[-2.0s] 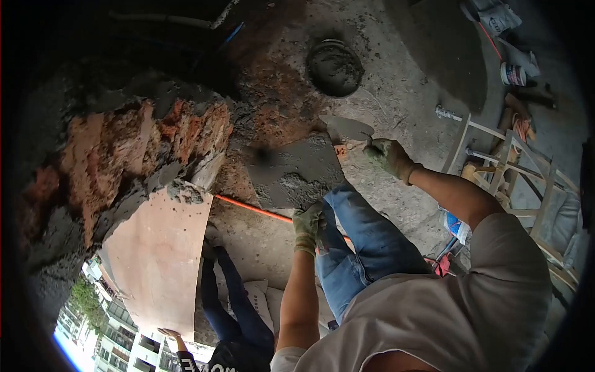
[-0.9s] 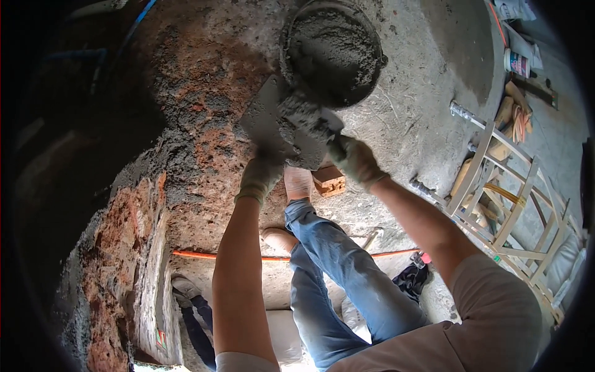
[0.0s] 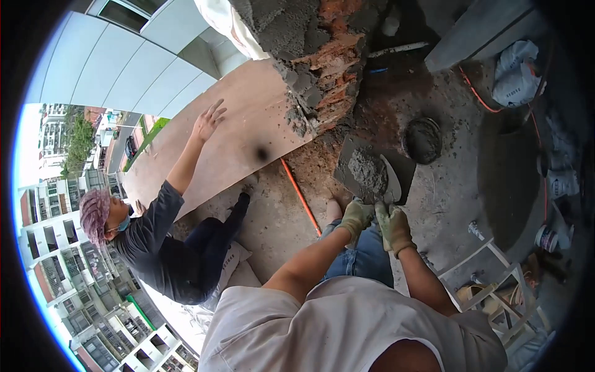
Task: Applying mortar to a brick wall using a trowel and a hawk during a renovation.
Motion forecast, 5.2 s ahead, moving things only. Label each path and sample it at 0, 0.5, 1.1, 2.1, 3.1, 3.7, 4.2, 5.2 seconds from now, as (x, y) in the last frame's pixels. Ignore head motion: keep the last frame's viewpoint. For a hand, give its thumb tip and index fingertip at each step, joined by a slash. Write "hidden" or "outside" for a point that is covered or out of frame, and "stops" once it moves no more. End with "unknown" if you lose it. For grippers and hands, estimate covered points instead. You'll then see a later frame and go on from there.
pointed steel trowel with wooden handle: (390, 184) (408, 170) (396, 150) (288, 193) (329, 140) (322, 160) (328, 157) (328, 50)
square mortar hawk: (372, 171) (334, 173) (302, 158) (268, 126) (286, 143) (272, 150) (270, 146) (306, 123)
left hand: (376, 208)/(374, 206) (343, 215)/(343, 212) (314, 201)/(314, 200) (275, 191)/(273, 189) (290, 196)/(291, 192) (275, 201)/(276, 196) (284, 199)/(279, 197) (327, 163)/(323, 164)
right hand: (381, 206)/(383, 217) (409, 206)/(410, 208) (399, 181)/(401, 189) (308, 208)/(320, 199) (341, 187)/(355, 192) (332, 213)/(347, 195) (361, 197)/(370, 180) (359, 50)/(372, 52)

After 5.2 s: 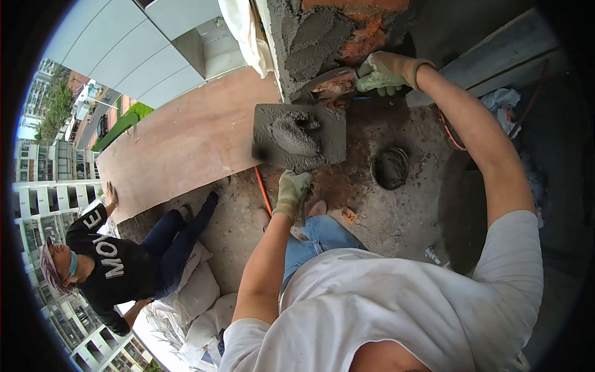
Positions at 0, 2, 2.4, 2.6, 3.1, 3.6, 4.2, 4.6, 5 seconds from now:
pointed steel trowel with wooden handle: (335, 78) (218, 75) (229, 106) outside (283, 110) (302, 64) (343, 91) (353, 67) (336, 131)
square mortar hawk: (299, 136) (236, 174) (223, 175) (229, 172) (228, 167) (242, 166) (249, 166) (268, 160) (272, 146)
left hand: (312, 174)/(308, 174) (242, 211)/(243, 209) (232, 210)/(233, 211) (237, 208)/(235, 209) (233, 207)/(230, 206) (244, 205)/(241, 206) (256, 206)/(253, 207) (276, 200)/(271, 201) (282, 188)/(276, 188)
right hand: (361, 84)/(371, 87) (210, 99)/(220, 102) (225, 116)/(231, 124) (180, 13)/(187, 19) (277, 140)/(286, 144) (296, 112)/(305, 116) (364, 109)/(377, 106) (391, 79)/(398, 75) (357, 154)/(367, 149)

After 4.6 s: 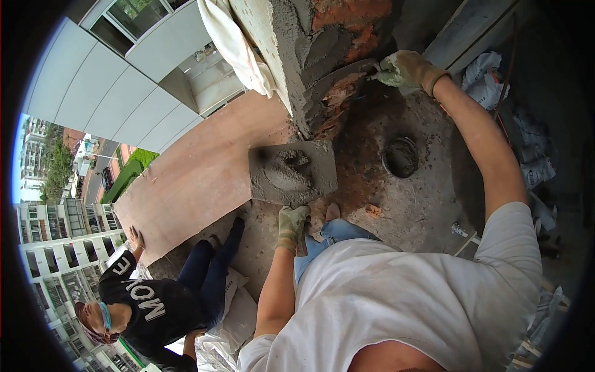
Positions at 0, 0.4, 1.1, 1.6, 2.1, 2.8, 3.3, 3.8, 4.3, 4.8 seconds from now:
pointed steel trowel with wooden handle: (351, 71) (353, 130) (313, 125) (306, 143) (316, 153) (302, 107) (308, 91) (304, 104) (340, 110) (359, 80)
square mortar hawk: (293, 172) (295, 157) (273, 152) (285, 155) (305, 175) (261, 193) (256, 195) (256, 197) (267, 186) (305, 171)
left hand: (308, 207)/(304, 209) (313, 194)/(307, 195) (291, 191)/(288, 193) (291, 200)/(289, 201) (306, 215)/(305, 214) (273, 228)/(269, 231) (270, 230)/(265, 232) (271, 232)/(267, 234) (282, 223)/(279, 226) (327, 203)/(324, 208)
right hand: (387, 75)/(391, 69) (376, 146)/(383, 140) (335, 159)/(343, 156) (333, 162)/(341, 152) (333, 172)/(337, 158) (303, 133)/(305, 135) (309, 128)/(310, 126) (308, 129)/(312, 130) (354, 126)/(364, 124) (377, 94)/(383, 90)

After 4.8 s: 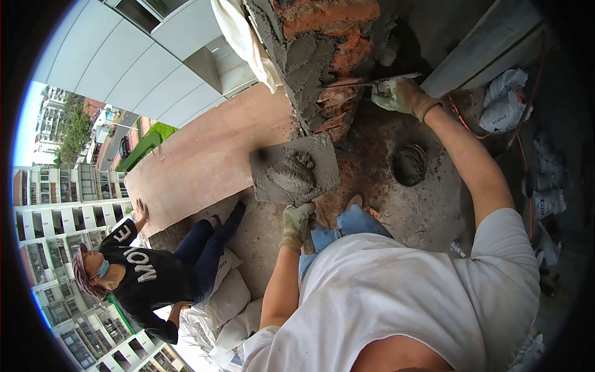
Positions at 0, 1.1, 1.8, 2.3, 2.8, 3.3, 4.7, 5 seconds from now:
pointed steel trowel with wooden handle: (358, 84) (312, 138) (282, 114) (294, 149) (319, 166) (357, 184) (376, 218) (365, 211)
square mortar hawk: (295, 169) (310, 146) (311, 138) (291, 153) (312, 162) (333, 166) (363, 179) (364, 181)
left hand: (313, 204)/(309, 208) (311, 190)/(310, 184) (312, 188)/(313, 184) (294, 199)/(293, 198) (304, 208)/(304, 202) (324, 211)/(325, 205) (344, 215)/(344, 209) (347, 212)/(345, 208)
right hand: (375, 100)/(383, 96) (340, 164)/(355, 162) (309, 145)/(311, 130) (324, 174)/(335, 162) (349, 185)/(363, 176) (382, 203)/(394, 194) (394, 227)/(383, 242) (379, 230)/(368, 236)

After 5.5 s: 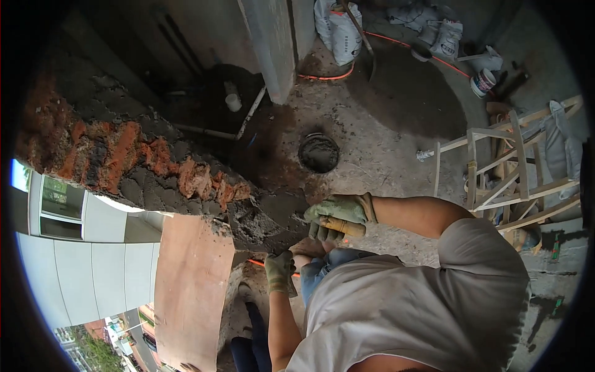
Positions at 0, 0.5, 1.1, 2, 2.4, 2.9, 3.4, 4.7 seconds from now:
pointed steel trowel with wooden handle: (290, 212) (273, 163) (295, 206) (213, 213) (168, 234) (99, 175) (85, 159) (174, 257)
square mortar hawk: (268, 223) (260, 233) (246, 208) (247, 221) (221, 235) (192, 259) (193, 252) (174, 244)
left hand: (289, 253)/(287, 252) (285, 262)/(282, 263) (279, 236)/(279, 237) (272, 250)/(268, 248) (257, 256)/(253, 258) (221, 286)/(220, 283) (217, 282)/(217, 278) (206, 278)/(202, 276)
right hand: (312, 215)/(313, 230) (287, 159)/(292, 181) (306, 211)/(311, 198) (240, 199)/(225, 183) (197, 223)/(183, 208) (119, 208)/(121, 204) (109, 195)/(119, 186) (203, 267)/(194, 254)

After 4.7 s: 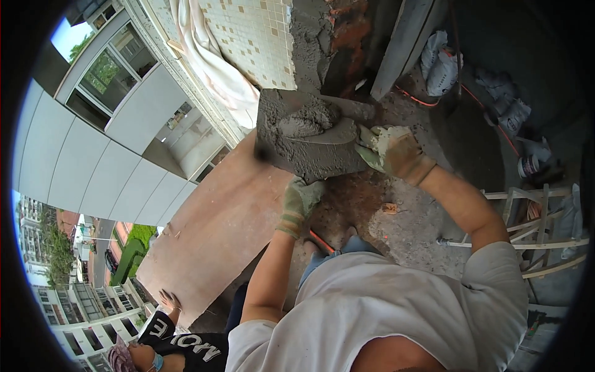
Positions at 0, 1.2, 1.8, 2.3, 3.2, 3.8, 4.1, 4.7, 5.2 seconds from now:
pointed steel trowel with wooden handle: (330, 136) outside (327, 1) outside (330, 120) (364, 118) (334, 97) (338, 25) outside
square mortar hawk: (311, 133) (320, 149) (333, 123) (334, 124) (325, 135) (327, 126) (332, 148) (313, 147) (333, 132)
left hand: (323, 181)/(319, 178) (327, 194)/(329, 185) (344, 166)/(342, 164) (345, 165)/(342, 165) (333, 176)/(334, 167) (331, 171)/(335, 163) (322, 194)/(321, 188) (323, 188)/(325, 183) (343, 176)/(341, 174)
right hand: (363, 156)/(362, 140) (358, 11)/(347, 18) (347, 20)/(363, 25) outside (346, 153)/(353, 147) (368, 145)/(371, 136) (361, 125)/(359, 112) (347, 59)/(347, 68) (347, 20)/(354, 28)

